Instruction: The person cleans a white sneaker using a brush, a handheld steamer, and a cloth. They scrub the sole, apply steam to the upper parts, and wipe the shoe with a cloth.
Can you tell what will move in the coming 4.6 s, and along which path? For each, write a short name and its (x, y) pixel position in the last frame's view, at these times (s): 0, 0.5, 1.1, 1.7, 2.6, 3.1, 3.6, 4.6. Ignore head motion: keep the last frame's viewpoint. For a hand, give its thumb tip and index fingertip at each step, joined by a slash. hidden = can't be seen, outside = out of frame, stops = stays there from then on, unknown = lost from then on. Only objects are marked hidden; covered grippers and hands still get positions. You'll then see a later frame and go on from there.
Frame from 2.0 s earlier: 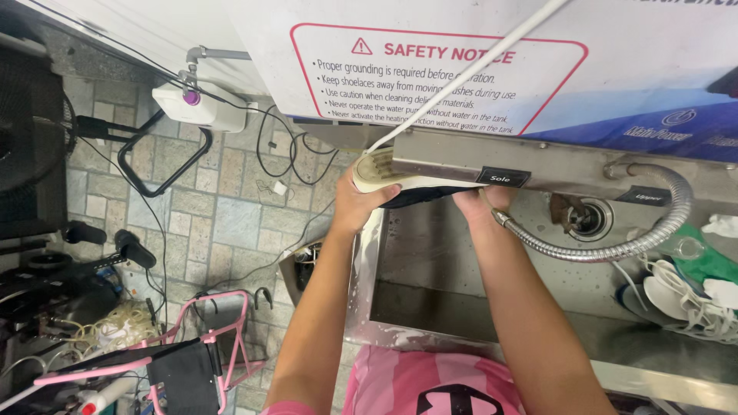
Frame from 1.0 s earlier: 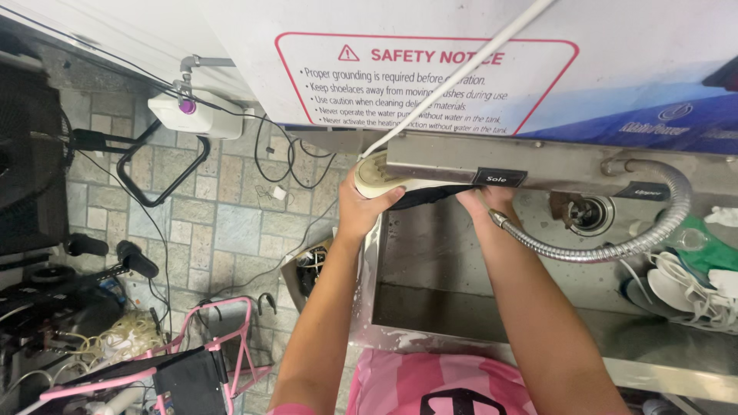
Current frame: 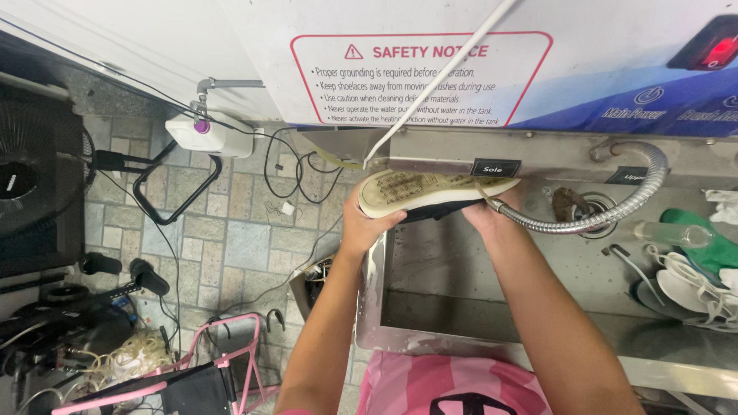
dark sneaker with white sole: (436, 193) (441, 228) (461, 249) (488, 262) (463, 224) (454, 208) (451, 215) (509, 245)
left hand: (405, 214)/(390, 174) (399, 273)/(381, 216) (417, 305)/(385, 248) (447, 299)/(437, 268) (414, 167)/(446, 163) (420, 133)/(454, 131) (416, 151)/(449, 152) (454, 250)/(447, 197)
right hand: (500, 147)/(481, 141) (534, 200)/(494, 190) (510, 268)/(512, 218) (511, 259)/(513, 231) (479, 254)/(472, 229) (457, 210)/(449, 192) (453, 230)/(447, 208) (580, 267)/(569, 235)

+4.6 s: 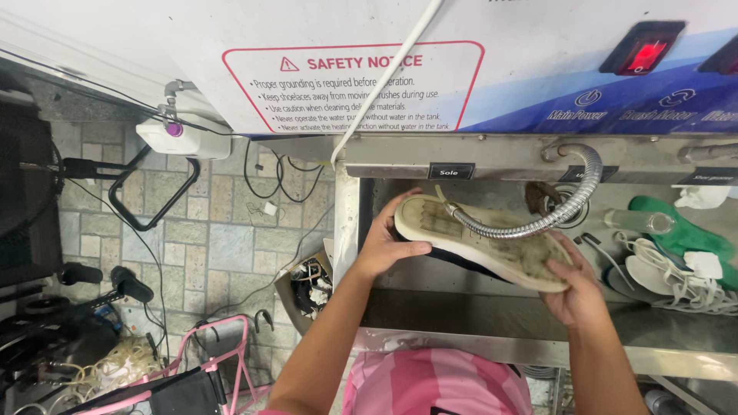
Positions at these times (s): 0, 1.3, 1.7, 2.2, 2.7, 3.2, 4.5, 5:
dark sneaker with white sole: (482, 242) (460, 202) (459, 201) (458, 197) (467, 200) (497, 248) (428, 260) (392, 259)
left hand: (427, 249)/(420, 196) (407, 198)/(401, 169) (416, 193)/(411, 168) (405, 195)/(397, 166) (414, 207)/(411, 181) (433, 282)/(428, 211) (379, 210)/(359, 183) (430, 265)/(379, 240)
right hand: (551, 263)/(542, 230) (519, 207)/(498, 180) (493, 190)/(487, 182) (482, 191)/(476, 182) (494, 202)/(482, 187) (510, 287)/(511, 208) (471, 300)/(464, 265) (444, 331)/(436, 289)

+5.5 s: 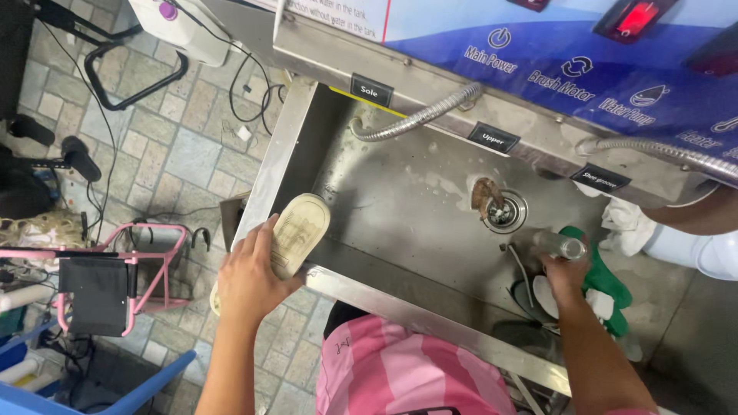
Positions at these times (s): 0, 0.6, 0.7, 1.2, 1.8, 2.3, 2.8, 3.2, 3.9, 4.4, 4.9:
dark sneaker with white sole: (274, 251) (301, 226) (304, 224) (304, 224) (293, 230) (259, 244) stops
small clear bottle: (558, 244) (455, 230) (457, 227) (367, 219) (383, 201) (440, 208) stops
gray toothbrush: (522, 272) (522, 272) (522, 272) (522, 272) (522, 272) (522, 272) (518, 256) (400, 268) (252, 234) (270, 244) (248, 228)
left hand: (302, 275)/(274, 213) (323, 253)/(297, 195) (324, 251)/(298, 195) (327, 247)/(295, 194) (315, 252)/(284, 198) (286, 264)/(249, 217) (291, 250)/(247, 215) (293, 251)/(255, 214) (291, 250)/(253, 214) stops
right hand: (535, 246)/(574, 229) (457, 241)/(466, 218) (454, 237)/(466, 214) (373, 229)/(378, 200) (385, 215)/(388, 188) (442, 226)/(452, 196) (520, 267)/(530, 258) (431, 270)/(430, 261) (322, 231)/(321, 229) (330, 237)/(329, 237) (320, 227)/(319, 226)

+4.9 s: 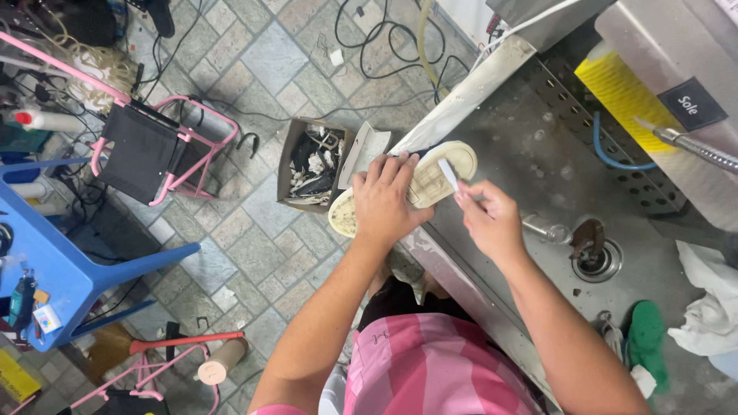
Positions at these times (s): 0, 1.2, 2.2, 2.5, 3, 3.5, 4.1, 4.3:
gray toothbrush: (455, 184) (448, 185) (444, 202) (444, 214) (430, 182) (438, 200) (453, 192) (447, 173)
right hand: (461, 203)/(458, 201) (452, 202)/(448, 198) (445, 216)/(444, 217) (444, 221)/(442, 220) (439, 199)/(437, 199) (444, 217)/(441, 214) (450, 206)/(448, 204) (446, 189)/(443, 188)

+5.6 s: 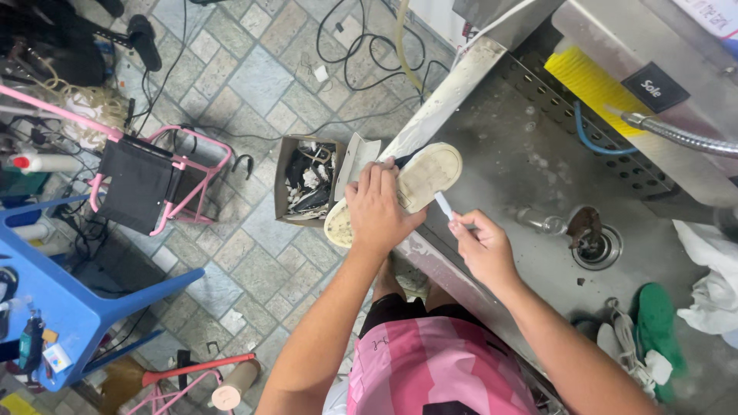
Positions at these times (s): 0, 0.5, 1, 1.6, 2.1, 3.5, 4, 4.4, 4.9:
small clear bottle: (542, 221) (542, 221) (542, 221) (542, 221) (542, 221) (496, 208) (457, 193) (505, 196) (519, 206)
gray toothbrush: (450, 213) (435, 172) (442, 207) (422, 182) (436, 206) (490, 255) stops
left hand: (423, 210)/(395, 166) (421, 209)/(395, 167) (422, 210)/(394, 165) (421, 214)/(395, 168) (419, 209)/(392, 170) (424, 210)/(398, 168) (426, 208)/(412, 150) (425, 212)/(427, 188) (423, 211)/(429, 183)
right hand: (451, 220)/(448, 219) (441, 189)/(440, 190) (444, 214)/(444, 218) (429, 193)/(426, 197) (439, 211)/(438, 212) (488, 217)/(505, 201) (459, 210)/(476, 182) (489, 204)/(503, 183) (502, 226)/(520, 212)

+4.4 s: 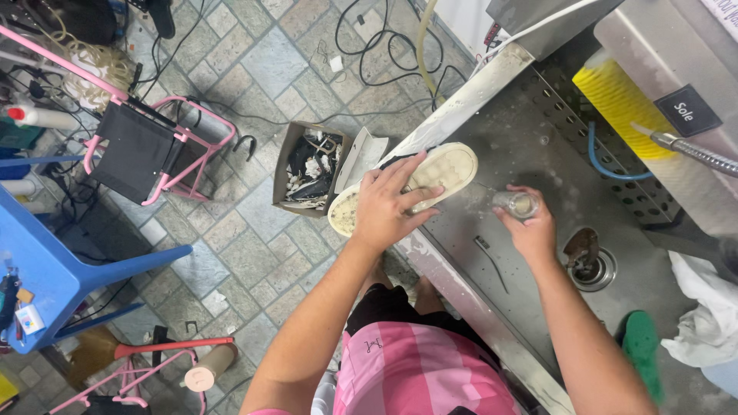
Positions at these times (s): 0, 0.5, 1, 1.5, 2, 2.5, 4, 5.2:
dark sneaker with white sole: (404, 188) (403, 187) (403, 187) (404, 189) (400, 189) (403, 192) (403, 191) (365, 166)
small clear bottle: (515, 204) (523, 216) stops
gray toothbrush: (492, 262) (492, 262) (489, 241) (433, 215) (433, 217) (445, 212) (494, 255) (528, 310)
left hand: (434, 214)/(439, 190) (432, 213)/(443, 184) (430, 211)/(414, 156) (423, 216)/(400, 168) (427, 216)/(400, 168) (427, 220)/(404, 170) (432, 211)/(418, 154) (396, 192)/(407, 111)
right hand: (496, 210)/(512, 191) (504, 234)/(523, 221) (492, 250)/(497, 249) (443, 222)/(440, 220) (448, 226)/(447, 228) (457, 226)/(455, 218) (498, 262)/(504, 256) outside

